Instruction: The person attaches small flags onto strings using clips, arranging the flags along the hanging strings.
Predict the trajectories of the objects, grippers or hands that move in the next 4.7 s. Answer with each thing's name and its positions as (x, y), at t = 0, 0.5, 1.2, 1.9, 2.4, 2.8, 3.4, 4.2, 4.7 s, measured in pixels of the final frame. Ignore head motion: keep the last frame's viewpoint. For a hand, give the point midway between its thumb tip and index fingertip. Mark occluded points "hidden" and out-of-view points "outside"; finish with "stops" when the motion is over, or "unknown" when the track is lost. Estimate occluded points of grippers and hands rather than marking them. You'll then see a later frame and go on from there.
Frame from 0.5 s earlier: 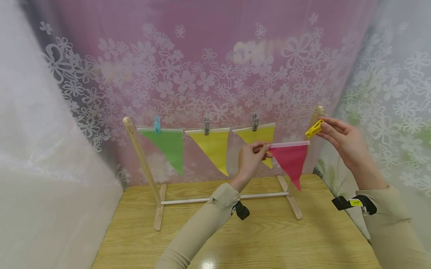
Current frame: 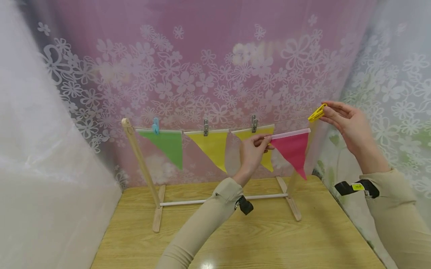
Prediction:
pink triangular flag: (294, 147) (301, 142) (300, 139) (298, 138) (299, 141) stops
yellow clothespin: (317, 113) (313, 104) (303, 109) (297, 114) (296, 117) (295, 119) stops
left hand: (277, 136) (282, 129) (282, 126) (283, 125) (283, 127) (283, 126) (283, 126) (281, 128) (279, 132)
right hand: (327, 106) (321, 99) (306, 102) (300, 107) (299, 110) (297, 112) stops

